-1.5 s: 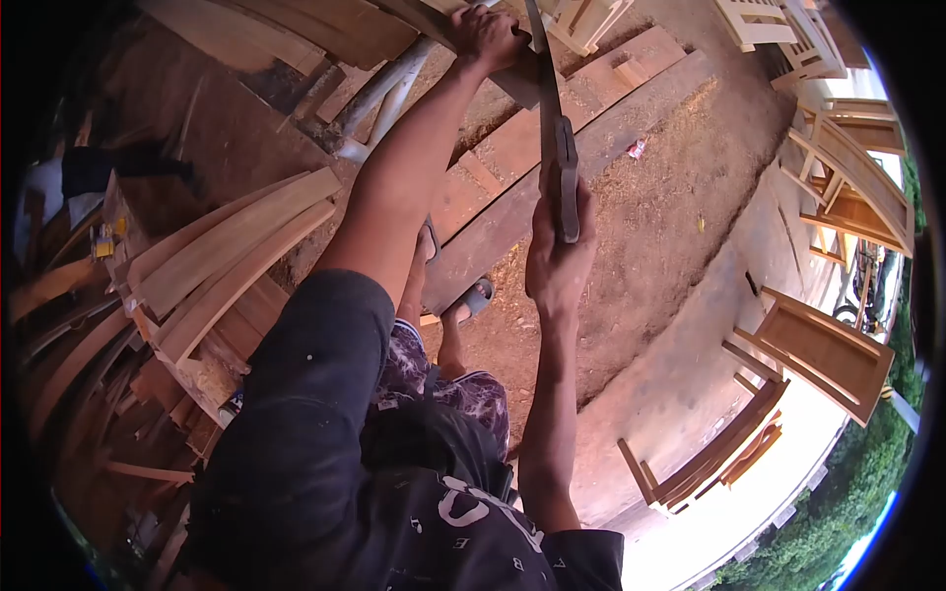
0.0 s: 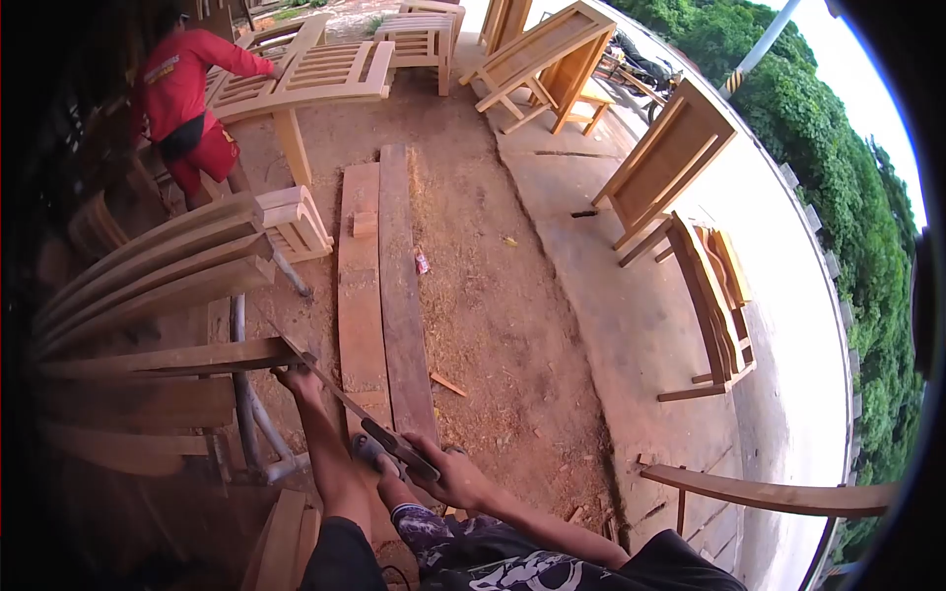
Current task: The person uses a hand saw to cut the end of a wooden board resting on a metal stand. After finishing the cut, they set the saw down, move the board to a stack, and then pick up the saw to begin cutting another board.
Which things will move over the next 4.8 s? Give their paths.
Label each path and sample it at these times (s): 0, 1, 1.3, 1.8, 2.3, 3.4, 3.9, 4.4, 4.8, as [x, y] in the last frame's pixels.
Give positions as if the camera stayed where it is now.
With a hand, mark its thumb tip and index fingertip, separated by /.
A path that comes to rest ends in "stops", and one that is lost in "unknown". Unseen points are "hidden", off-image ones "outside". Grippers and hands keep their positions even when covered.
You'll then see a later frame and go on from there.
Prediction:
hand saw with dark handle: [362, 415] [368, 438] [359, 425] [333, 403] [307, 386] [348, 412] [422, 441] [390, 443] [328, 398]
left hand: [271, 362]/[291, 350] [266, 338]/[263, 340] [266, 340]/[264, 343] [265, 337]/[263, 342] [269, 337]/[265, 342] [268, 331]/[263, 336] [268, 334]/[267, 343] [269, 335]/[266, 339] [275, 336]/[269, 340]
right hand: [413, 476]/[409, 432] [435, 510]/[429, 462] [412, 484]/[408, 442] [385, 465]/[382, 423] [364, 438]/[356, 409] [407, 461]/[400, 431] [493, 508]/[489, 476] [458, 499]/[450, 466] [369, 434]/[361, 403]

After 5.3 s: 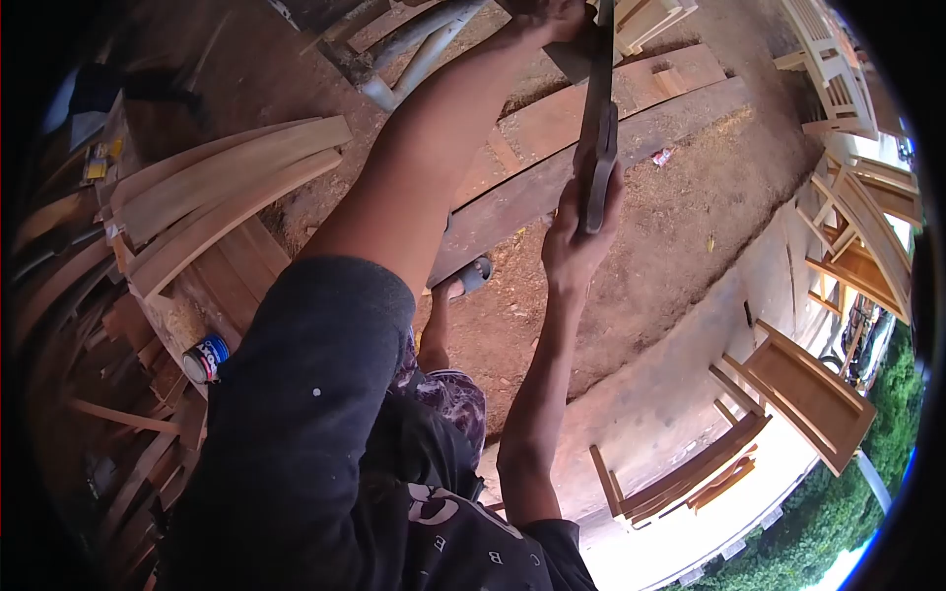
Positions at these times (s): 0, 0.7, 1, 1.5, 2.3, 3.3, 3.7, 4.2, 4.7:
hand saw with dark handle: [599, 103] [605, 77] [576, 246] [578, 215] [591, 196] [578, 194] [602, 77] [592, 129] [569, 233]
right hand: [571, 205]/[605, 179] [585, 157]/[621, 130] [531, 388]/[565, 362] [537, 359]/[575, 332] [559, 318]/[593, 288] [535, 337]/[572, 311] [578, 164]/[612, 140] [565, 242]/[597, 216] [522, 374]/[553, 349]

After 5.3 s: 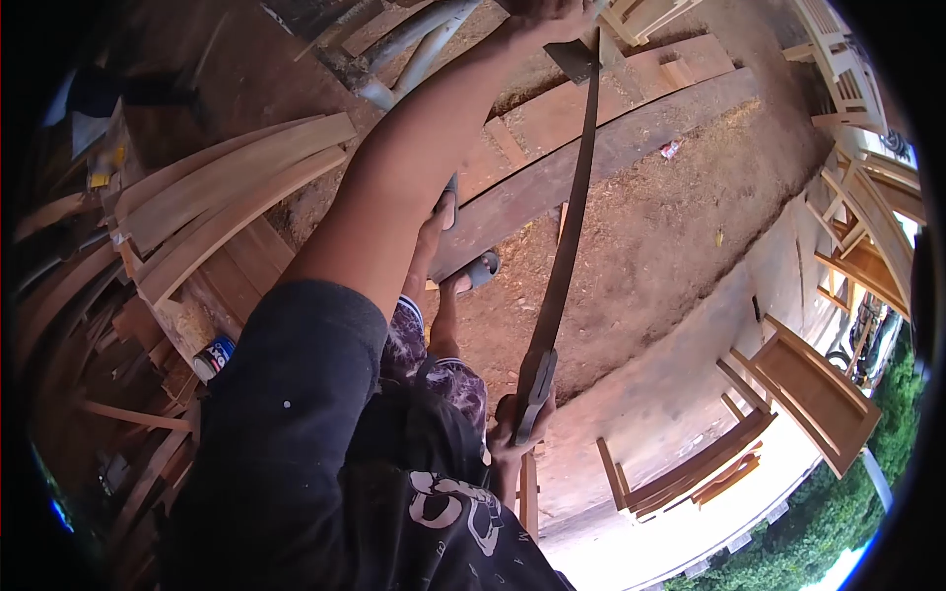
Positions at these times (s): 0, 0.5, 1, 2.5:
hand saw with dark handle: [565, 254] [565, 242] [594, 154] [604, 193]
right hand: [518, 390]/[547, 365] [517, 384]/[552, 360] [565, 252]/[600, 226] [575, 341]/[604, 309]

